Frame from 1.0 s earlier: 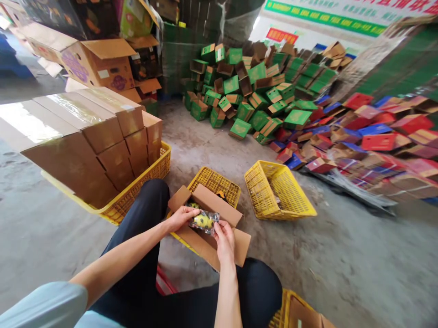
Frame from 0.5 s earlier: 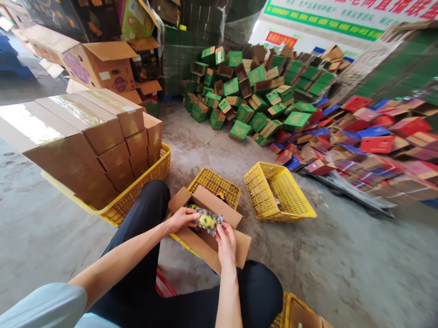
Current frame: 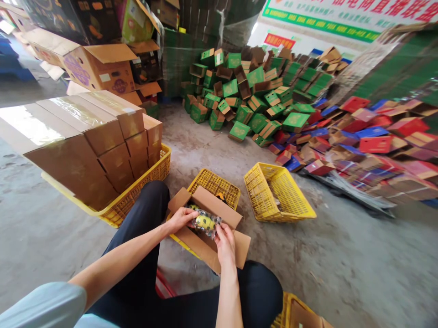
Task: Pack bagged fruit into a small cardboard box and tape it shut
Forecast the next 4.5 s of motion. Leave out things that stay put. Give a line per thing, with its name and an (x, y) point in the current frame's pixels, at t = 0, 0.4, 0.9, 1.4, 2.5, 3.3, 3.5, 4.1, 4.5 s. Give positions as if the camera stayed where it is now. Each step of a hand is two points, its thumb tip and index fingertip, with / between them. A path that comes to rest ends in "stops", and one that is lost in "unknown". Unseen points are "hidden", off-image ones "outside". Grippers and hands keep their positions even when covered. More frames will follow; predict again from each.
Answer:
left hand: (200, 213)/(199, 220) (197, 207)/(201, 212) (198, 210)/(199, 213) (200, 224)/(203, 206) (199, 212)/(201, 218) (198, 209)/(192, 215) (196, 205)/(198, 215) (199, 211)/(192, 218) (198, 209)/(197, 216)

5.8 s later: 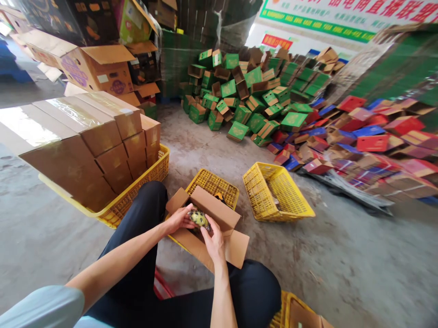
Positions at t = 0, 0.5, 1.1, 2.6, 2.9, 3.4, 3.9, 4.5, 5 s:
yellow-green fruit in clear spotted bag: (198, 219) (203, 218) (197, 222) (191, 218) (191, 216) (188, 215) (189, 216) hidden hidden
left hand: (193, 204)/(197, 211) (198, 215)/(201, 216) (198, 215)/(197, 219) (190, 200)/(193, 200) (187, 195)/(192, 196) (181, 189)/(190, 193) (177, 189)/(187, 192) (185, 194)/(192, 198) (193, 215)/(195, 211)
right hand: (201, 227)/(206, 215) (213, 222)/(209, 220) (201, 226)/(203, 216) (195, 229)/(200, 217) (211, 237)/(209, 232) (206, 231)/(201, 224) (200, 229)/(196, 228) (190, 222)/(189, 214) (201, 235)/(198, 229)

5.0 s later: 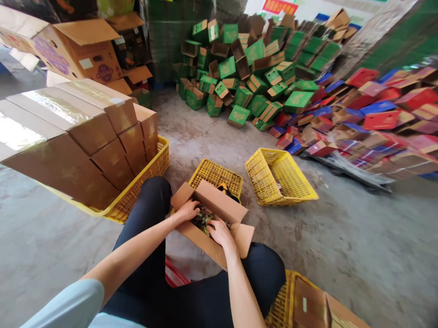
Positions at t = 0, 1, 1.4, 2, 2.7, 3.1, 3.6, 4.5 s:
yellow-green fruit in clear spotted bag: (204, 220) (215, 210) (219, 208) (214, 211) (213, 212) (215, 212) (218, 211) (215, 208)
left hand: (200, 207)/(201, 203) (217, 205)/(213, 202) (215, 208)/(217, 198) (211, 207)/(212, 205) (210, 201)/(210, 206) (210, 200)/(209, 206) (210, 209)/(210, 209) (208, 200)/(205, 204)
right hand: (209, 226)/(206, 221) (223, 210)/(221, 207) (229, 208)/(228, 209) (226, 209)/(224, 205) (230, 208)/(227, 208) (233, 207)/(228, 207) (235, 209)/(232, 209) (225, 211)/(226, 210)

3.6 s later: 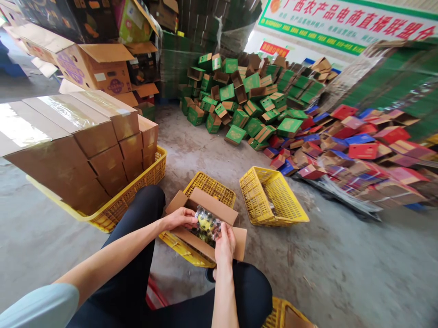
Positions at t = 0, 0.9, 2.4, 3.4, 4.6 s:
yellow-green fruit in clear spotted bag: (207, 223) (204, 220) (199, 218) (201, 218) (201, 222)
left hand: (198, 221)/(199, 221) (197, 211)/(194, 216) (195, 212)/(195, 208) (196, 222)/(202, 205) (195, 226)/(200, 214)
right hand: (223, 222)/(220, 223) (213, 223)/(214, 223) (207, 226)/(207, 220) (209, 223)/(210, 215) (211, 226)/(210, 217)

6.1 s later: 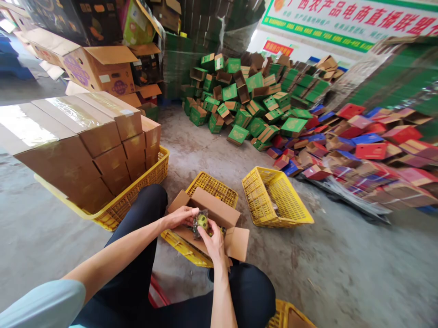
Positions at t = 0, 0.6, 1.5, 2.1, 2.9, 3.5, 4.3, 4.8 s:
yellow-green fruit in clear spotted bag: hidden hidden hidden (191, 219) (208, 213) (204, 224) (210, 226) (207, 225)
left hand: (198, 208)/(200, 217) (199, 217)/(201, 214) (193, 227)/(193, 228) (194, 226)/(190, 229) (201, 222)/(197, 217) (201, 228)/(205, 220) (198, 211)/(200, 210) (199, 225)/(206, 217)
right hand: (201, 226)/(205, 218) (207, 223)/(202, 222) (204, 222)/(201, 218) (193, 220)/(190, 218) unknown

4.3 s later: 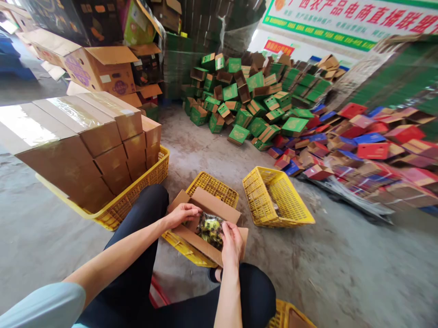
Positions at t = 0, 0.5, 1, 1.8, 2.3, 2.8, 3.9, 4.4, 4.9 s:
yellow-green fruit in clear spotted bag: (211, 226) (208, 225) (203, 228) (202, 227) (205, 226) (207, 226) (206, 220) stops
left hand: (199, 211)/(201, 210) (200, 225)/(206, 217) (202, 229)/(207, 224) (201, 231)/(209, 222) (199, 227)/(207, 216) (199, 222)/(205, 214) (199, 219)/(203, 211) (200, 213)/(201, 210) (199, 209)/(194, 212)
right hand: (224, 224)/(224, 223) (219, 221)/(218, 220) (207, 221)/(202, 219) (208, 221)/(204, 219) (214, 218)/(214, 218) (227, 221)/(228, 220) (235, 222)/(229, 226) (214, 221)/(213, 222) (215, 221)/(215, 223)

